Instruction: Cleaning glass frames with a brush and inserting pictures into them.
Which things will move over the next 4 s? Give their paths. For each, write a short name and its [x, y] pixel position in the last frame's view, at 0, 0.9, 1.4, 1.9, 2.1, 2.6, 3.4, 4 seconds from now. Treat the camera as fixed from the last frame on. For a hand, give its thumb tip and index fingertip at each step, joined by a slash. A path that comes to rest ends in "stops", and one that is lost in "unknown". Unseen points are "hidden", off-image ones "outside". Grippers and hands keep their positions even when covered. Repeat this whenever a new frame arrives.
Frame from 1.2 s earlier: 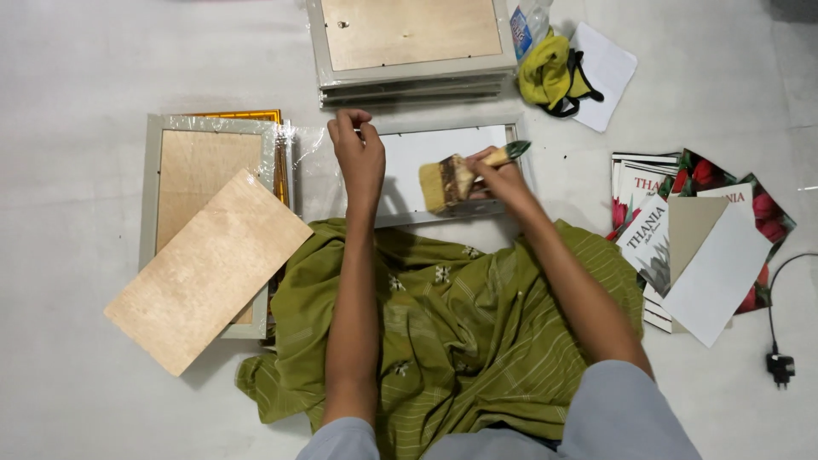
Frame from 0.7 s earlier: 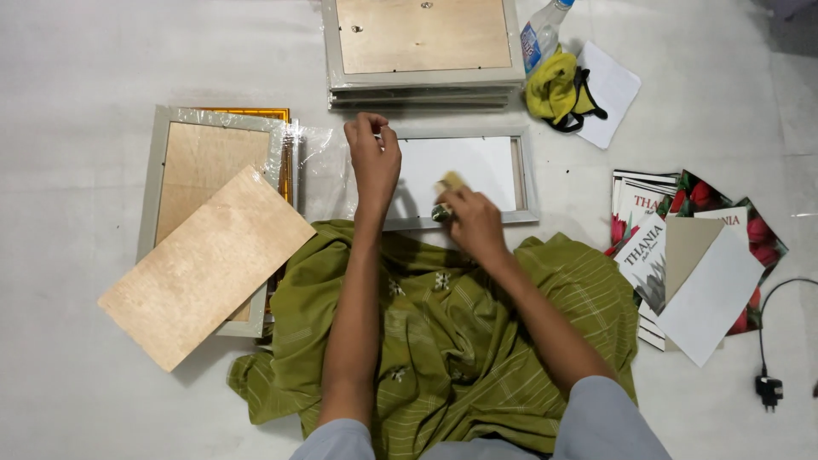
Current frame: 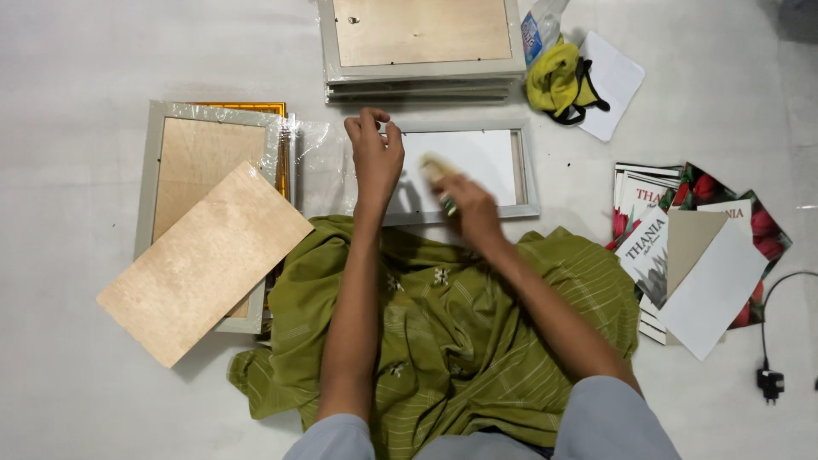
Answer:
wide wooden paintbrush with green handle tip: [440, 185] [429, 194] [470, 167] [503, 153] [445, 209] [490, 191] [585, 167] [582, 164]
left hand: [391, 126]/[386, 121] [394, 129]/[387, 121] [398, 129]/[384, 117] [400, 131]/[389, 121] [401, 129]/[391, 120] [400, 128]/[392, 121] [428, 175]/[407, 157] [427, 179]/[410, 159]
right hand: [443, 193]/[439, 187] [431, 204]/[426, 198] [468, 192]/[465, 177] [493, 177]/[487, 159] [458, 227]/[442, 212] [501, 213]/[482, 202] [554, 156]/[581, 150] [497, 163]/[511, 156]

